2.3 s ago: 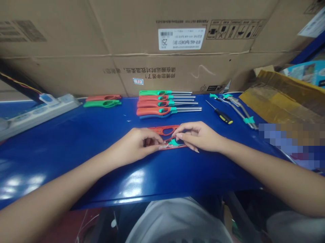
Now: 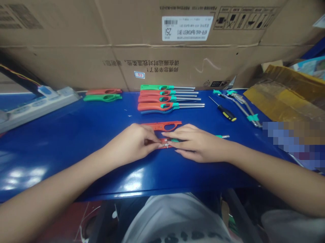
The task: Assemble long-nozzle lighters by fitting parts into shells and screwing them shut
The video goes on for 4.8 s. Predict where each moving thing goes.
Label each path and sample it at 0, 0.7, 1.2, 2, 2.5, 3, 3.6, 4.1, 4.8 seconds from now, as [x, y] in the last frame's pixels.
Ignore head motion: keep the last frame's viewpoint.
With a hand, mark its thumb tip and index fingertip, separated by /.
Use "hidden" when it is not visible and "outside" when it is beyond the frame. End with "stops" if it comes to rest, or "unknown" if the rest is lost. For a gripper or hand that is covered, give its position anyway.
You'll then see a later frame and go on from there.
red lighter body with metal nozzle: [170, 143] [172, 146] [174, 146] [175, 146] [177, 145] [178, 143] [179, 141] stops
red lighter shell cover: [161, 126] [161, 126] [161, 126] [161, 126] [161, 126] [161, 126] [161, 126] [170, 125] [178, 121]
left hand: [162, 146]/[162, 147] [167, 149]/[168, 150] [167, 149]/[168, 149] [166, 149]/[168, 149] [168, 151]/[176, 148] [168, 149]/[176, 149] [167, 145]/[174, 146] [168, 144]/[176, 141] [161, 131]/[172, 119]
right hand: [178, 152]/[169, 149] [174, 145]/[175, 147] [174, 143]/[175, 142] [187, 147]/[181, 147] [189, 146]/[180, 148] [194, 142]/[188, 144] [194, 140]/[199, 140] [188, 128]/[183, 128] [189, 120]/[190, 119]

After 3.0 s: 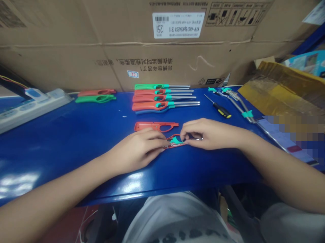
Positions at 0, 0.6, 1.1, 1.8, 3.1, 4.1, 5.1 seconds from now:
red lighter body with metal nozzle: [174, 142] [174, 140] [174, 138] [172, 139] [171, 139] [171, 139] [172, 132]
red lighter shell cover: [156, 126] [156, 126] [165, 124] [170, 121] [168, 138] [168, 137] [170, 130]
left hand: [163, 149]/[171, 148] [162, 145]/[169, 145] [163, 144]/[171, 141] [155, 131]/[166, 119] [158, 146]/[166, 138] [157, 145]/[163, 137] [161, 137]/[160, 135]
right hand: [190, 141]/[184, 143] [190, 139]/[195, 139] [184, 127]/[178, 127] [183, 119]/[185, 118] [178, 143]/[171, 133] [179, 141]/[172, 132] [179, 132]/[184, 130]

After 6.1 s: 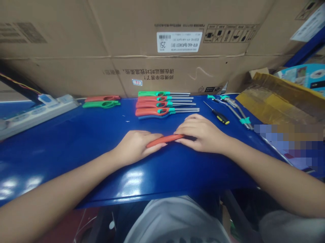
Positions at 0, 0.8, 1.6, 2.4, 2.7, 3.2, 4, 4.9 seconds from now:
red lighter body with metal nozzle: [170, 139] [170, 131] [169, 130] [169, 137] [172, 136] [174, 138] [170, 143] [178, 139]
red lighter shell cover: [166, 138] [163, 132] [163, 130] [162, 137] [168, 136] [168, 139] [167, 142] [174, 140]
black and yellow screwdriver: [218, 115] [218, 115] [218, 115] [218, 115] [218, 115] [215, 113] [138, 114] [185, 91]
left hand: [164, 146]/[165, 138] [159, 140]/[159, 135] [161, 137]/[161, 133] [163, 145]/[163, 140] [164, 145]/[164, 136] [156, 147]/[159, 139] [162, 149]/[168, 139] [155, 128]/[162, 118]
right hand: [178, 140]/[176, 137] [193, 129]/[190, 121] [191, 126]/[191, 127] [182, 137]/[182, 136] [186, 135]/[186, 135] [218, 117]/[224, 117] [140, 116]/[146, 117] [193, 90]/[199, 99]

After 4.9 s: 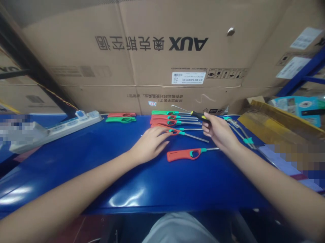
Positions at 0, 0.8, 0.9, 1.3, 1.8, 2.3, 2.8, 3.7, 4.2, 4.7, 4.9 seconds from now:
red lighter body with metal nozzle: [188, 155] [188, 155] [188, 155] [188, 155] [188, 155] [188, 155] [188, 155] [191, 154] [187, 154] [188, 157] [189, 161]
red lighter shell cover: [183, 155] [183, 155] [183, 155] [183, 155] [183, 155] [183, 155] [183, 155] [188, 154] [186, 153] [186, 157] [187, 161]
black and yellow screwdriver: [196, 115] [207, 117] [207, 118] [202, 127] [200, 130] [201, 131] [203, 133] [203, 128] [202, 130] [204, 127] [200, 132]
left hand: [168, 143]/[175, 134] [173, 133]/[174, 126] [174, 130]/[174, 124] [180, 140]/[180, 137] [179, 139]/[179, 141] [181, 145]/[180, 146] [184, 150]/[184, 150] [187, 160]/[186, 159] [187, 163]/[186, 163] [178, 164]/[184, 153] [183, 167]/[189, 160]
right hand: [201, 113]/[206, 120] [211, 114]/[216, 120] [211, 114]/[216, 120] [207, 119]/[210, 127] [207, 123]/[208, 128] [207, 123]/[208, 127] [206, 125]/[208, 125] [195, 134]/[200, 109] [187, 142]/[196, 114] [191, 134]/[201, 108] [187, 141]/[195, 116]

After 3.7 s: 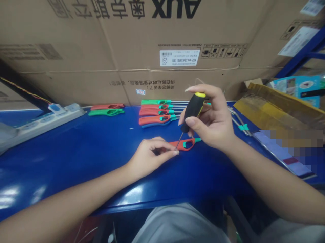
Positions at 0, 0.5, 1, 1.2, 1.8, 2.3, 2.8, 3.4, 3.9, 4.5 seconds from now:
red lighter body with metal nozzle: [183, 145] [179, 145] [181, 148] [181, 153] [178, 154] [177, 154] [178, 154] [183, 152] stops
red lighter shell cover: [180, 145] [178, 145] [178, 149] [179, 153] [177, 154] [176, 154] [177, 154] [181, 152] stops
black and yellow screwdriver: [190, 116] [189, 120] [192, 115] [186, 122] [181, 128] [175, 130] [183, 136] [182, 132] [180, 126] [183, 133]
left hand: [177, 153]/[177, 152] [178, 156]/[178, 155] [169, 157]/[176, 145] [175, 159]/[181, 151] [175, 160]/[177, 156] [174, 160]/[178, 156] [175, 160]/[179, 155] [176, 161]/[182, 150] stops
right hand: [183, 124]/[189, 92] [176, 134]/[186, 100] [180, 125]/[192, 93] [175, 133]/[184, 102] [172, 141]/[177, 113] [172, 142]/[169, 115] [174, 142]/[167, 124] [178, 134]/[170, 117] [181, 128]/[170, 110] [183, 132]/[171, 118]

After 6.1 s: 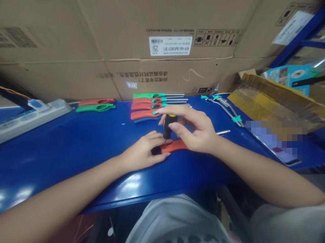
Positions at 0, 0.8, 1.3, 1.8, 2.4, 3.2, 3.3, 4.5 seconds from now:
red lighter body with metal nozzle: [177, 146] [174, 148] [176, 146] [175, 146] [173, 147] [174, 146] [175, 146] [169, 149]
red lighter shell cover: [175, 146] [173, 148] [174, 146] [174, 146] [172, 147] [173, 146] [173, 146] [169, 149]
black and yellow screwdriver: [169, 126] [175, 129] [166, 125] [175, 128] [166, 125] [165, 131] [167, 131] [166, 135]
left hand: [168, 154]/[174, 144] [167, 153]/[170, 147] [168, 154]/[174, 145] [168, 154]/[171, 148] [168, 153]/[175, 146] [168, 153]/[171, 149] stops
right hand: [173, 124]/[159, 111] [167, 134]/[159, 118] [171, 126]/[153, 111] [168, 135]/[159, 123] [169, 131]/[152, 112] [171, 131]/[153, 121] [168, 132]/[153, 123] [160, 144]/[152, 125]

